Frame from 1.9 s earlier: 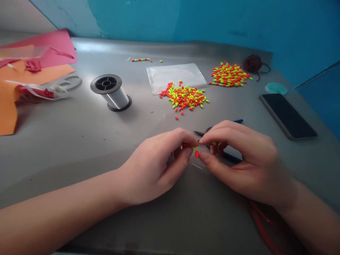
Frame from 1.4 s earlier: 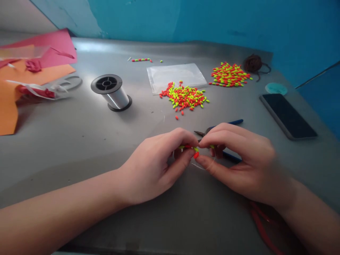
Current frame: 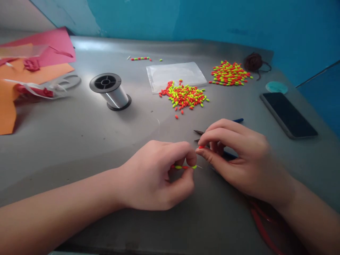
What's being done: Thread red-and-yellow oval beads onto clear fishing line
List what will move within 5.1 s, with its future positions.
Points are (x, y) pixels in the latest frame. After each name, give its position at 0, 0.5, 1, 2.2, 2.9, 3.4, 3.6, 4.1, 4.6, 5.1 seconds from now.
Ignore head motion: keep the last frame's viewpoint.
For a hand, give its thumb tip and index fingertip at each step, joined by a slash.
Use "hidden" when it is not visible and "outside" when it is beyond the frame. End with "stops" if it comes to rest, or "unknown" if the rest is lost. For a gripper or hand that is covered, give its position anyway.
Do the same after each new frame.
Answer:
strand of red and yellow beads: (194, 161) (203, 144) (197, 148) (207, 141) (216, 140) (219, 135) (200, 154) (197, 149) (200, 147) (204, 145)
left hand: (183, 173)/(190, 173) (182, 191)/(189, 194) (188, 153)/(193, 151) (187, 158)/(194, 159) (186, 176)/(194, 183) (186, 163)/(195, 158) (188, 158)/(194, 152) (191, 156)/(194, 151) (186, 154)/(193, 152) (185, 163)/(195, 164)
right hand: (204, 147)/(203, 151) (204, 144)/(205, 148) (209, 144)/(201, 142) (208, 141)/(207, 145) (211, 141)/(208, 145) (213, 139)/(209, 138) (209, 146)/(202, 137) (206, 148)/(204, 153) (206, 149)/(203, 152) (208, 145)/(205, 150)

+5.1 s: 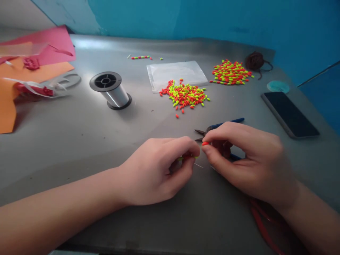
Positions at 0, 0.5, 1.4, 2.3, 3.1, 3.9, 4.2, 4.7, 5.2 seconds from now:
strand of red and yellow beads: (205, 145) (216, 141) (195, 149) (201, 154) (206, 152) (216, 154) (229, 146) (229, 146) (210, 152)
left hand: (186, 163)/(196, 163) (184, 181)/(192, 189) (188, 151)/(194, 147) (191, 155)/(194, 151) (186, 157)/(195, 159) (184, 172)/(191, 180) (186, 175)/(188, 184) (190, 158)/(192, 155) (193, 155)/(190, 152)
right hand: (210, 144)/(206, 149) (213, 141)/(210, 145) (207, 153)/(197, 145) (205, 151)/(200, 154) (209, 145)/(206, 148) (215, 144)/(209, 144) (211, 142)/(208, 143) (213, 143)/(213, 142) (205, 152)/(196, 141)

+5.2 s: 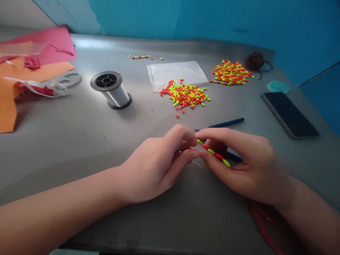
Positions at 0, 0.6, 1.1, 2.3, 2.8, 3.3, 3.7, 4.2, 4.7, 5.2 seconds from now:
strand of red and yellow beads: (211, 151) (196, 153) (196, 152) (217, 114) (254, 119) (234, 143) (206, 146) (198, 146) (197, 149) (223, 150)
left hand: (194, 154)/(191, 151) (195, 158)/(190, 154) (192, 159)/(192, 153) (183, 166)/(188, 171) (181, 169)/(186, 175) (189, 153)/(191, 154) (184, 147)/(193, 141) (184, 148)/(192, 149) (188, 152)/(192, 157) (172, 135)/(180, 133)
right hand: (206, 151)/(197, 140) (205, 151)/(195, 149) (204, 150)/(197, 152) (219, 132)/(219, 134) (221, 127)/(218, 130) (211, 140)/(210, 135) (204, 150)/(194, 135) (199, 150)/(194, 144) (202, 151)/(197, 154) (214, 142)/(211, 144)

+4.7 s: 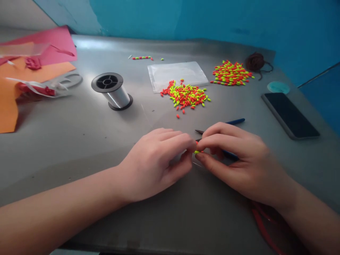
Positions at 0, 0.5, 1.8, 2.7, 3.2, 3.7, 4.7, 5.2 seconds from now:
strand of red and yellow beads: (197, 149) (223, 150) (215, 148) (141, 185) (177, 170) (183, 194) hidden hidden
scissors with red and yellow handles: (257, 205) (257, 205) (257, 205) (261, 219) (278, 222) hidden (253, 212) (267, 202)
left hand: (189, 153)/(192, 157) (173, 135)/(180, 134) (191, 159)/(199, 157) (173, 119)/(178, 136) (197, 156)/(198, 154) (229, 167)/(211, 177) (226, 168)/(202, 179) (228, 168)/(199, 174)
right hand: (202, 152)/(197, 155) (214, 143)/(211, 145) (209, 141)/(212, 143) (260, 203)/(250, 185) (280, 227)/(290, 220) unknown

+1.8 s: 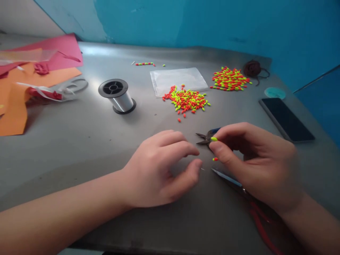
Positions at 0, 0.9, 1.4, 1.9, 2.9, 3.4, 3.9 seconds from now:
strand of red and yellow beads: (216, 150) (149, 184) (182, 170) (189, 191) hidden hidden hidden
scissors with red and yellow handles: (254, 203) (259, 215) (274, 218) hidden (251, 208) (263, 199) (307, 236)
left hand: (195, 160)/(201, 158) (179, 124)/(182, 139) (201, 157)/(202, 155) (229, 166)/(214, 175) (226, 167)/(205, 178) (228, 168)/(202, 174) (257, 218)/(232, 218)
right hand: (211, 144)/(213, 146) (258, 201)/(249, 185) (277, 225)/(286, 218) unknown

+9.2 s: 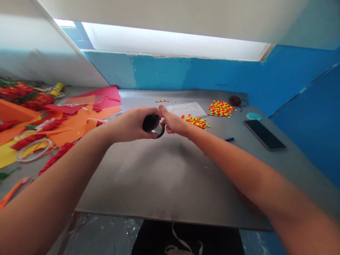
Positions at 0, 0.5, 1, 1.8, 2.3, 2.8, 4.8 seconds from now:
black spool of clear fishing line: (154, 125) (166, 124) (161, 118) (160, 115) (161, 112) (161, 110) hidden
left hand: (157, 134)/(162, 123) (170, 131)/(171, 121) (165, 125)/(165, 115) (165, 122)/(163, 114) (168, 117)/(164, 109) (169, 110)/(164, 107) (162, 123)/(156, 118)
right hand: (151, 114)/(153, 123) (173, 131)/(174, 127) (191, 158)/(188, 157) (217, 161)/(230, 171) (219, 150)/(228, 163) (225, 149)/(236, 152) (252, 147)/(265, 156)

